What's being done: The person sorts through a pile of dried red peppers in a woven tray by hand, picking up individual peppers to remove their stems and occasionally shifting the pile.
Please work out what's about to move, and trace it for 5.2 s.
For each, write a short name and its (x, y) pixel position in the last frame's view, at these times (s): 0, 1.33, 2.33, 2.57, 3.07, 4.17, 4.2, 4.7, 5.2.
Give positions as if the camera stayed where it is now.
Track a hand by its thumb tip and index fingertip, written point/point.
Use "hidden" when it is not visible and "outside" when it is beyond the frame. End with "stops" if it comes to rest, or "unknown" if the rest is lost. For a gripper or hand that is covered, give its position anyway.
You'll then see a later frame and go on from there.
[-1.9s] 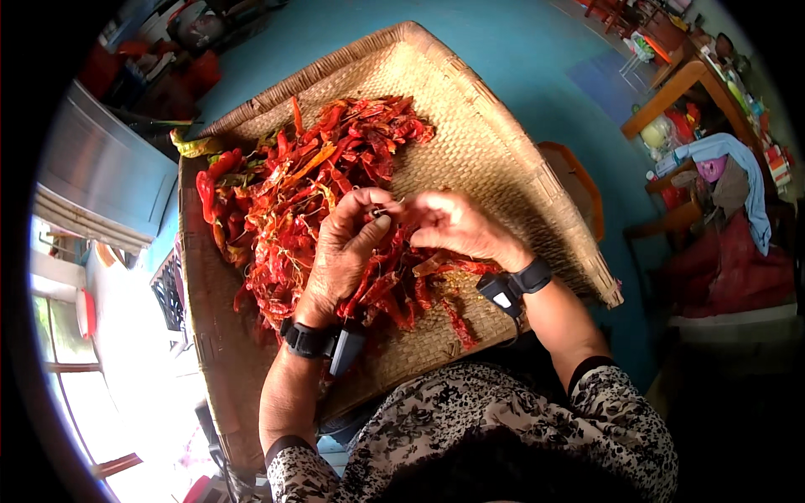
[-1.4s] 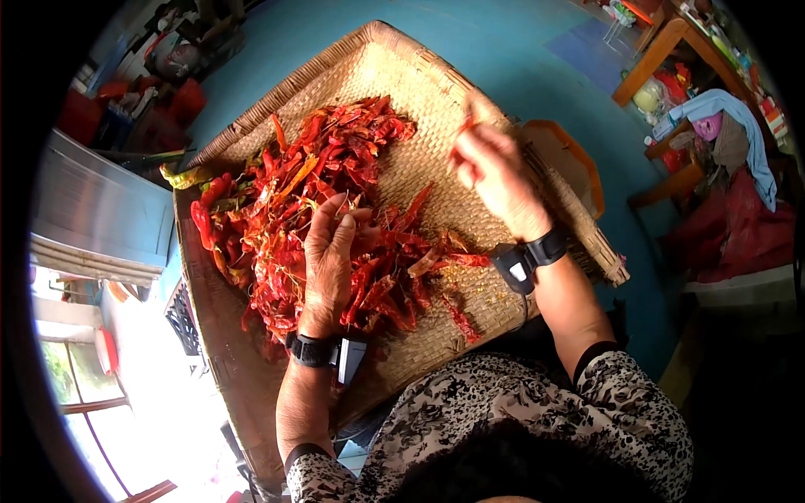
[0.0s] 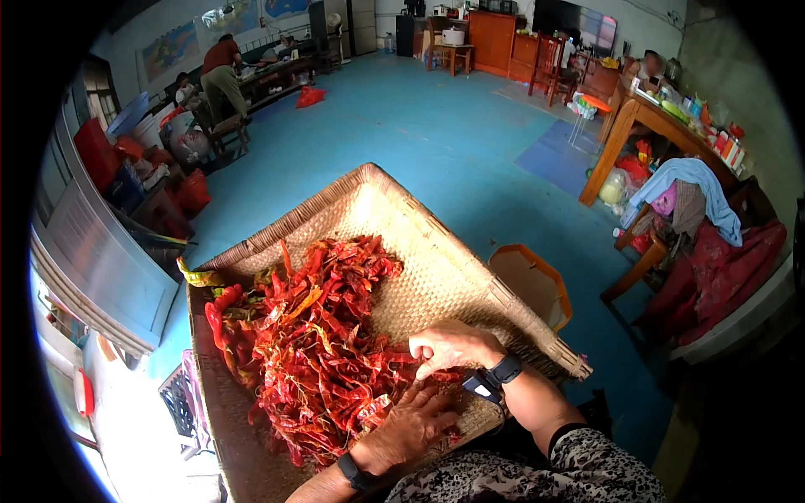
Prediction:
small curved dried red pepper: hidden hidden (420, 316) (443, 278) hidden hidden hidden hidden hidden
dried red pepper: hidden hidden hidden hidden hidden (414, 345) (415, 343) (510, 249) hidden
left hand: (449, 435)/(460, 413) (362, 337)/(361, 334) (377, 345)/(377, 336) (372, 343)/(374, 332) (377, 333)/(380, 324) (370, 343)/(372, 333) (369, 343)/(369, 332) (391, 360)/(383, 332) (400, 371)/(400, 360)
right hand: (419, 374)/(423, 356) (413, 313)/(402, 312) (432, 312)/(430, 307) (449, 271)/(446, 273) (394, 349)/(401, 347) (413, 335)/(418, 329) (413, 330)/(419, 325) (490, 243)/(471, 245) (415, 336)/(416, 329)

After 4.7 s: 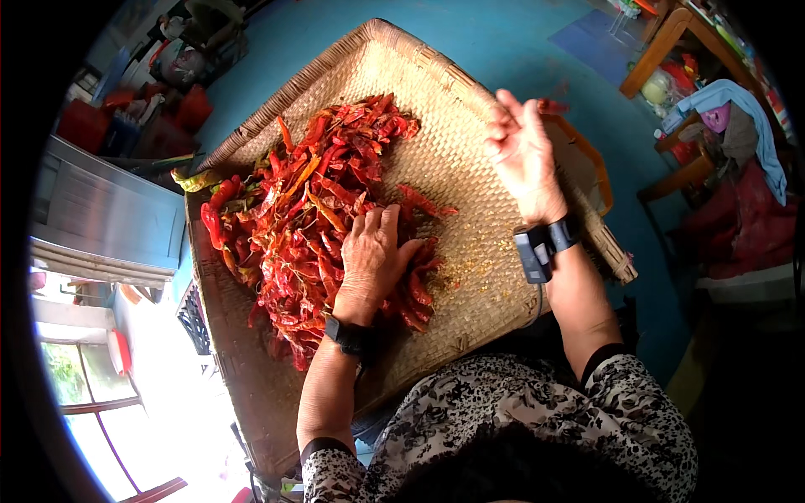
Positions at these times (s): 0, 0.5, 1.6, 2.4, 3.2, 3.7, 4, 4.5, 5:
thin dried red pepper: hidden hidden (405, 215) (574, 101) hidden hidden hidden hidden hidden
brownish dried pepper: hidden hidden hidden hidden (410, 229) (434, 193) (535, 87) hidden hidden
thin orange-red dried pepper: hidden hidden hidden hidden hidden hidden hidden (384, 205) (480, 115)
left hand: (406, 238)/(395, 204) (415, 251)/(415, 237) (393, 218)/(395, 208) (406, 244)/(405, 220) (392, 217)/(390, 210) (391, 219)/(388, 209) (381, 215)/(381, 207) (386, 214)/(388, 213) (385, 222)/(383, 209)
right hand: (525, 97)/(501, 99) (434, 210)/(435, 201) (409, 221)/(407, 200) (571, 104)/(547, 89) (421, 246)/(422, 233) (436, 190)/(441, 197) (551, 100)/(526, 88) (411, 185)/(407, 182) (459, 141)/(448, 154)

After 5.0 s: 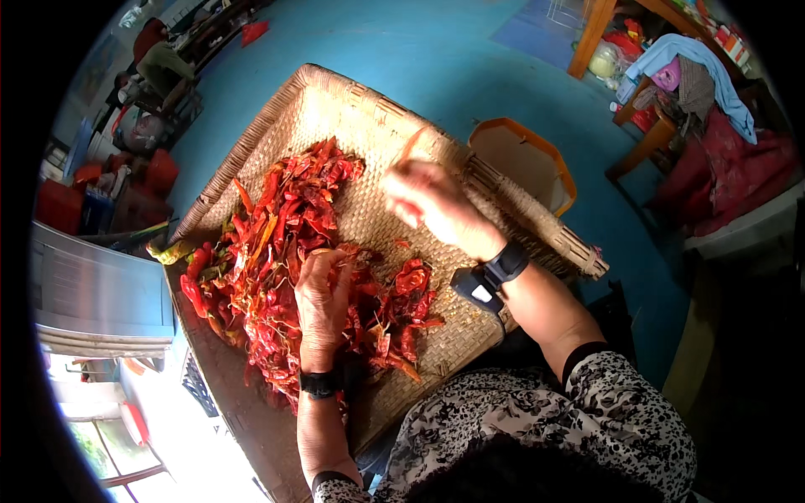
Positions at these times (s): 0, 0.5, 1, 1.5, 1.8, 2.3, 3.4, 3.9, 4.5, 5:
long dried red pepper: hidden hidden hidden hidden (367, 255) (365, 224) hidden hidden hidden hidden
left hand: (347, 265)/(343, 253) (355, 267)/(353, 255) (360, 266)/(357, 255) (362, 270)/(359, 262) (367, 267)/(361, 259) (345, 259)/(345, 247) (337, 241)/(340, 224) (348, 250)/(344, 245) (358, 228)/(358, 220) (382, 255)/(368, 246)
right hand: (393, 176)/(388, 189) (374, 244)/(367, 225) (374, 251)/(384, 243) (487, 109)/(458, 107) (368, 263)/(370, 248) (387, 180)/(393, 194) (370, 216)/(373, 211) (486, 101)/(465, 104) (367, 229)/(368, 220) (438, 130)/(421, 133)

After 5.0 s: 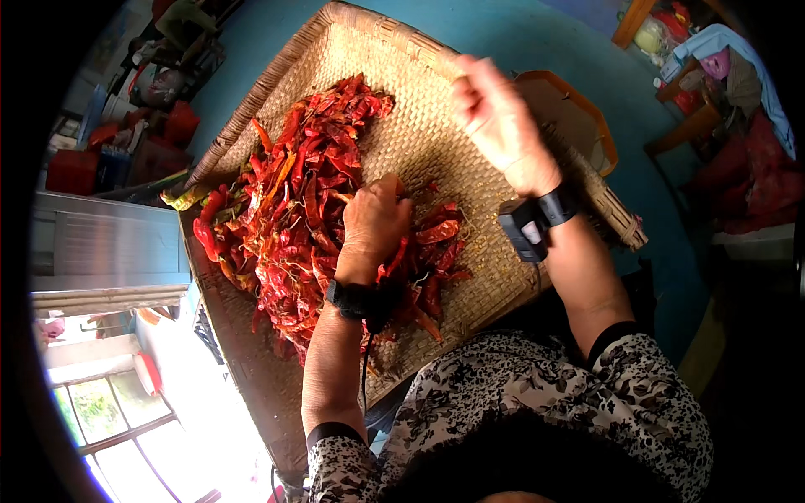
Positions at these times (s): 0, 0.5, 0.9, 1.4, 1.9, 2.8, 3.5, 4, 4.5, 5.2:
dried red pepper: hidden hidden hidden (396, 203) (412, 151) hidden hidden hidden hidden hidden
dark red dried pepper: hidden hidden hidden hidden hidden (386, 206) (532, 45) hidden hidden hidden
long dried red pepper: hidden hidden hidden hidden hidden hidden hidden (400, 214) (408, 213) (518, 46)
left hand: (409, 198)/(395, 189) (389, 176)/(374, 157) (450, 272)/(456, 222) (384, 213)/(386, 188) (380, 215)/(369, 200) (399, 223)/(392, 205) (380, 218)/(376, 195) (388, 211)/(384, 204) (381, 208)/(383, 199) (347, 203)/(350, 190)
right hand: (480, 65)/(461, 68) (412, 119)/(421, 133) (553, 54)/(510, 45) (396, 200)/(384, 184) (404, 149)/(401, 150) (388, 200)/(389, 193) (550, 52)/(525, 39) (388, 203)/(382, 181) (402, 208)/(408, 197) (518, 50)/(492, 47)

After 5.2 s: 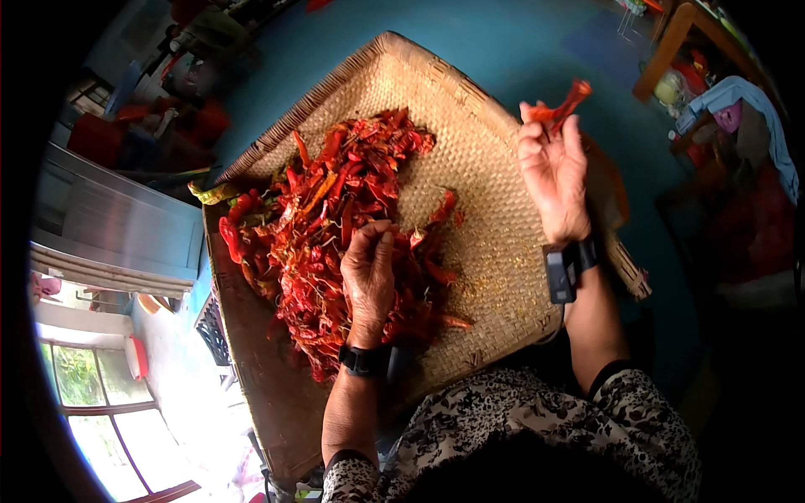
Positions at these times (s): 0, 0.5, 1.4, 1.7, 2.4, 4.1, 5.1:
left hand: (385, 232)/(390, 221) (424, 222)/(422, 211) (442, 223)/(433, 207) (437, 218)/(435, 209) (438, 224)/(430, 218) (425, 231)/(419, 223) (432, 250)/(430, 233)
right hand: (561, 112)/(538, 107) (442, 225)/(453, 219) (577, 116)/(551, 105) (500, 146)/(485, 144) (457, 229)/(456, 220) (456, 191)/(450, 188) (577, 118)/(557, 115)

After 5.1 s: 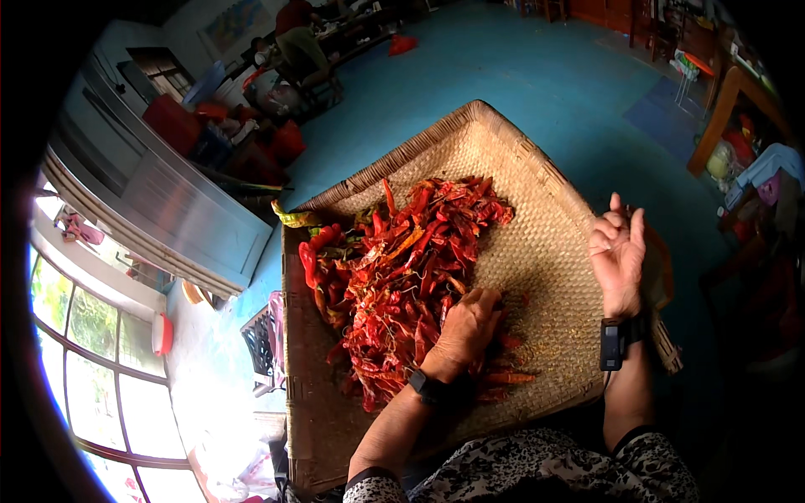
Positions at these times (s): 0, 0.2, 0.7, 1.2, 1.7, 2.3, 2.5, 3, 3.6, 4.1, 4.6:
broad pointed red pepper: hidden hidden (490, 297) (495, 297) (501, 299) (566, 225) (607, 204) (633, 208) hidden hidden hidden
dried red pepper: hidden hidden hidden hidden hidden hidden hidden hidden (479, 313) (491, 289) hidden
left hand: (496, 310)/(497, 294) (495, 307)/(496, 295) (493, 299)/(490, 285) (501, 288)/(493, 283) (506, 285)/(501, 281) (504, 325)/(504, 303) (512, 329)/(514, 312) (515, 336)/(517, 317) (494, 313)/(495, 309) (481, 280)/(493, 266) (502, 331)/(501, 318)
right hand: (636, 204)/(620, 200) (579, 219)/(565, 223) (500, 295)/(497, 289) (496, 308)/(492, 304) (499, 307)/(494, 311) (594, 213)/(587, 221) (629, 202)/(620, 204) (654, 208)/(646, 213) (639, 195)/(617, 192) (490, 307)/(490, 305) (555, 242)/(542, 234)

